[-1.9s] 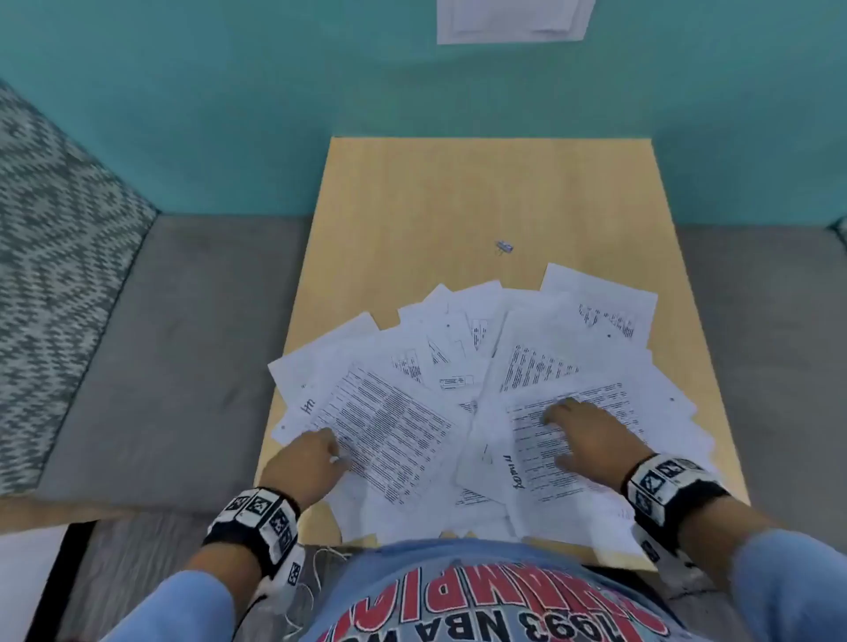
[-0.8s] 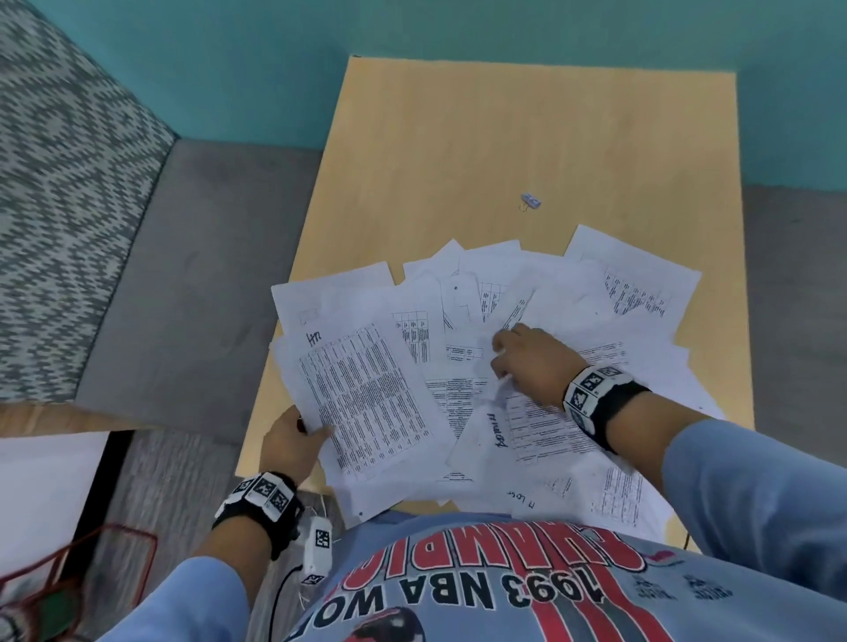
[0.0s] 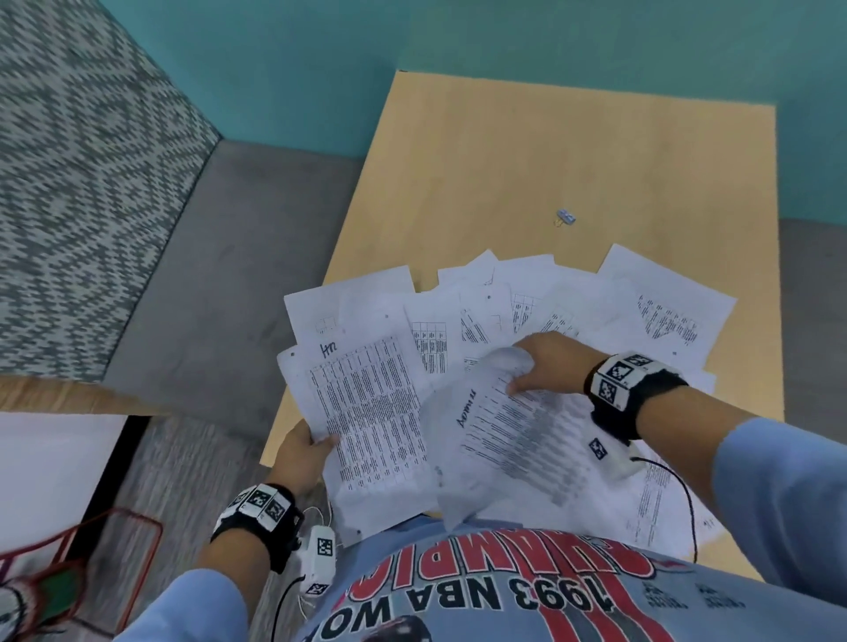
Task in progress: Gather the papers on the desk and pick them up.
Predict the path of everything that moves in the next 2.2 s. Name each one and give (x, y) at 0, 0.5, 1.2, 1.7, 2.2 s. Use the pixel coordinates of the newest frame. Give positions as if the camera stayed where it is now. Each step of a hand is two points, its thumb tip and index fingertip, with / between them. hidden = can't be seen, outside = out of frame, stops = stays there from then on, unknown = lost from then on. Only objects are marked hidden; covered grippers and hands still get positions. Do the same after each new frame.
stack of printed papers: (377, 410) (392, 432) (411, 408) (445, 340) (479, 325)
left hand: (335, 435)/(331, 420) (331, 446)/(330, 425) (331, 428)/(330, 410) (362, 385)/(356, 363) (412, 358)/(418, 337)
right hand: (508, 389)/(520, 378) (484, 416)/(482, 394) (487, 379)/(488, 353) (530, 310)/(531, 292) (555, 319)/(556, 299)

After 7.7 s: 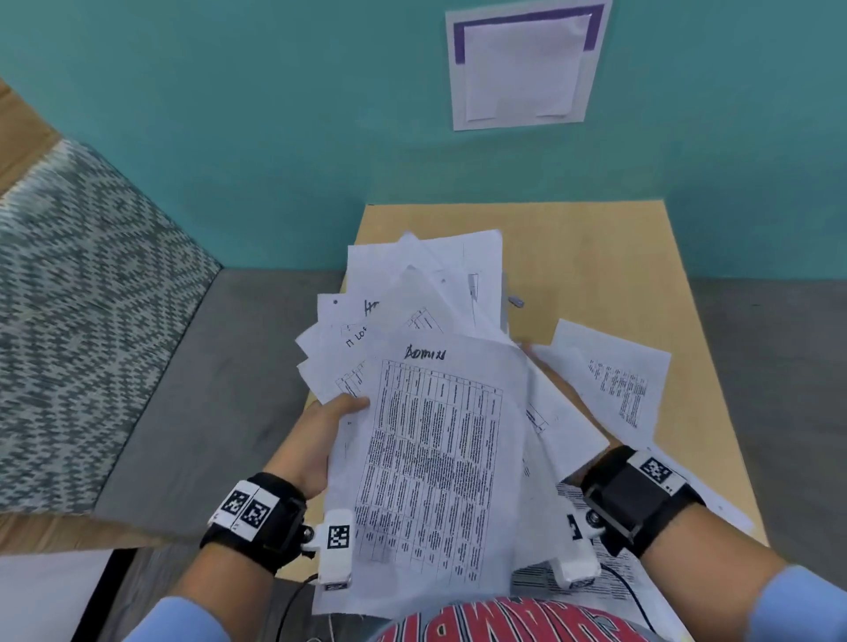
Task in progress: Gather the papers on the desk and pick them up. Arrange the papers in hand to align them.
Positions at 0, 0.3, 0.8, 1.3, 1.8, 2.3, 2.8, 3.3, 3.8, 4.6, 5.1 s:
stack of printed papers: (434, 437) (436, 414) (460, 359) (496, 367) (493, 386) (481, 391) (483, 375) (484, 393) (505, 380) (518, 410) (521, 412)
left hand: (367, 402)/(377, 395) (376, 395)/(375, 369) (410, 373)/(402, 354) (453, 400)/(447, 403) (446, 392)/(437, 379) (433, 387)/(424, 362) (431, 374)/(422, 353) (459, 385)/(455, 363) (420, 362)/(416, 340) (435, 425)/(430, 403) (432, 421)/(434, 407)
right hand: (509, 340)/(492, 372) (501, 407)/(484, 372) (550, 360)/(553, 366) (534, 392)/(566, 419) (544, 390)/(546, 385) (547, 377)/(545, 357) (539, 370)/(543, 353) (508, 389)/(512, 399) (610, 411)/(606, 376) (603, 432)/(612, 409) (608, 430)/(610, 415)

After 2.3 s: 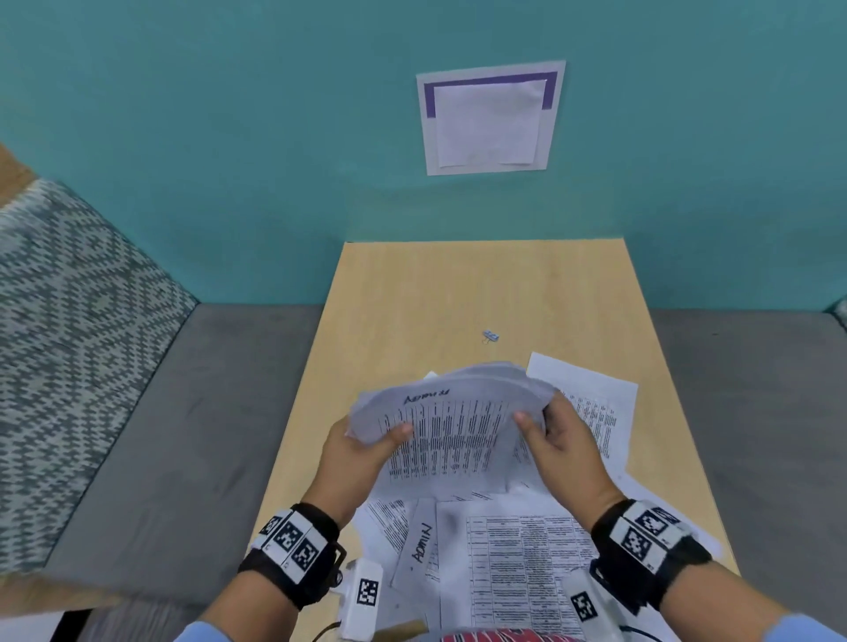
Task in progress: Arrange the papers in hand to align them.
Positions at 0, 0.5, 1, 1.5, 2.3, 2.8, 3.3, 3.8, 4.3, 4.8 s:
stack of printed papers: (454, 430) (455, 414) (456, 433) (476, 419) (492, 447) (495, 449) (490, 436) (493, 421) (486, 440) (467, 450)
left hand: (407, 427)/(398, 402) (404, 415)/(396, 393) (430, 426)/(427, 404) (393, 405)/(388, 382) (410, 465)/(405, 442) (408, 461)/(410, 446) (460, 422)/(485, 409) (452, 444)/(443, 403) (444, 444)/(438, 419) (452, 469)/(438, 452)
right hand: (517, 415)/(514, 395) (508, 408)/(511, 392) (479, 428)/(481, 439) (575, 448)/(572, 412) (574, 467)/(582, 443) (579, 464)/(579, 450) (510, 440)/(498, 437) (524, 435)/(525, 408) (524, 439)/(520, 427) (501, 464)/(532, 478)

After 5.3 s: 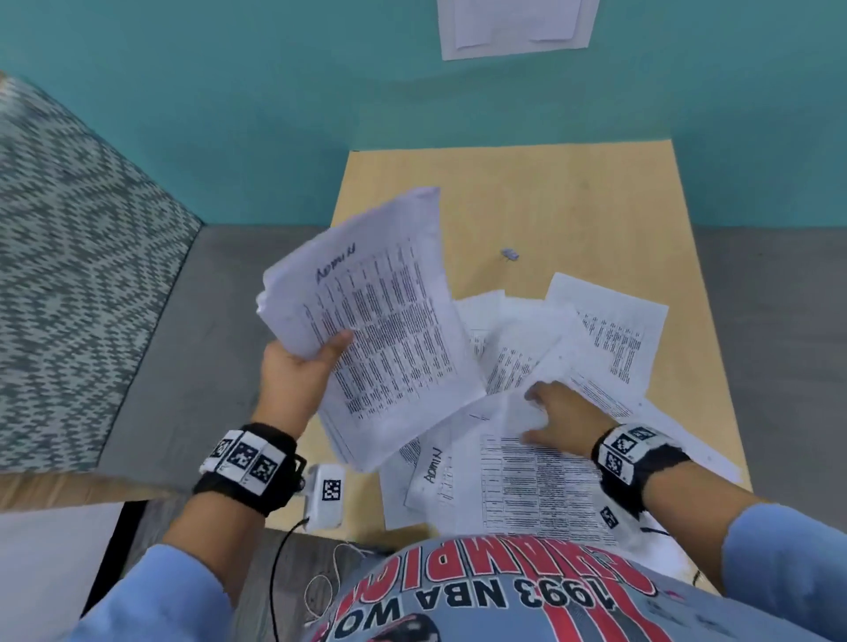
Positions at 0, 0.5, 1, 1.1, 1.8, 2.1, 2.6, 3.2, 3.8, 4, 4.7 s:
stack of printed papers: (377, 328) (335, 373) (342, 371) (352, 370) (313, 373) (287, 406) (294, 390) (297, 392) (345, 352) (359, 354) (530, 330)
printed sheets marked ADMIN: (540, 479) (524, 480) (587, 458) (590, 462) (532, 475) (520, 479) (518, 457) (524, 469) (558, 428) (596, 372) hidden
left hand: (348, 334)/(336, 323) (314, 380)/(304, 377) (323, 380)/(315, 375) (333, 379)/(326, 372) (293, 384)/(284, 374) (267, 420)/(256, 411) (276, 403)/(267, 397) (279, 402)/(269, 398) (328, 355)/(318, 355) (338, 349)/(328, 344) (458, 349)/(443, 315)
right hand: (518, 437)/(526, 396) (519, 460)/(520, 415) (604, 432)/(623, 413) (612, 436)/(630, 413) (538, 443)/(533, 434) (515, 432)/(503, 415) (521, 404)/(499, 397) (521, 413)/(508, 420) (592, 393)/(583, 395) (643, 351)/(635, 328) (590, 347)/(594, 304)

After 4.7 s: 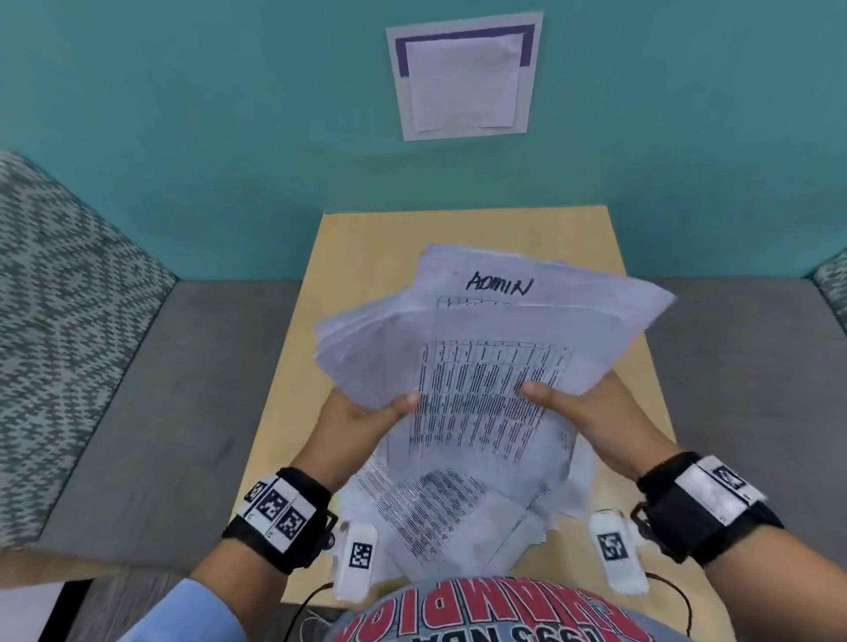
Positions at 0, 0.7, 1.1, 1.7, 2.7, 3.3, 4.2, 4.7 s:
stack of printed papers: (476, 377) (470, 410) (463, 404) (485, 378) (450, 397) (435, 413) (271, 434) (285, 424)
loose printed sheets: (437, 514) (437, 514) (437, 514) (437, 514) (437, 514) (437, 514) (412, 481) (456, 498)
left hand: (413, 396)/(399, 365) (416, 415)/(407, 384) (423, 396)/(432, 382) (371, 380)/(368, 376) (412, 371)/(410, 329) (401, 432)/(398, 428) (237, 448)/(237, 443) (249, 436)/(251, 430)
right hand: (528, 391)/(530, 352) (526, 411)/(528, 402) (508, 408)/(500, 400) (590, 376)/(592, 353) (480, 380)/(483, 379) (490, 419)/(486, 416) (488, 476)/(482, 475) (495, 456)/(473, 448)

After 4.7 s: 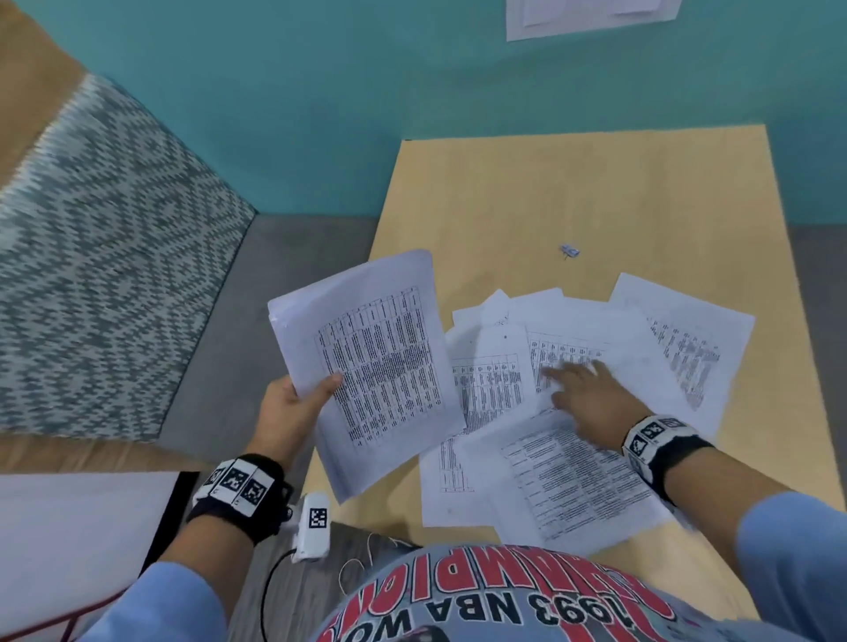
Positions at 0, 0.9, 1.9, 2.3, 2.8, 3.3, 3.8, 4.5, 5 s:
stack of printed papers: (371, 368) (327, 347) (373, 349) (387, 345) (377, 353) (355, 374) (400, 355) (601, 377) (604, 377)
loose printed sheets: (569, 474) (493, 403) (548, 421) (598, 412) (588, 412) (548, 406) (654, 393) hidden hidden
left hand: (336, 377)/(337, 371) (298, 364)/(298, 362) (336, 357)/(336, 352) (354, 352)/(355, 347) (344, 367)/(346, 363) (316, 392)/(318, 394) (360, 341)/(359, 343) (546, 361)/(544, 334) (539, 375)/(543, 364)
right hand: (590, 422)/(563, 409) (519, 390)/(539, 392) (587, 430)/(598, 425) (626, 406)/(641, 390) (590, 370)/(580, 359) (557, 367)/(549, 362) (675, 380)/(668, 366) (661, 359)/(648, 330) (674, 384)/(670, 376)

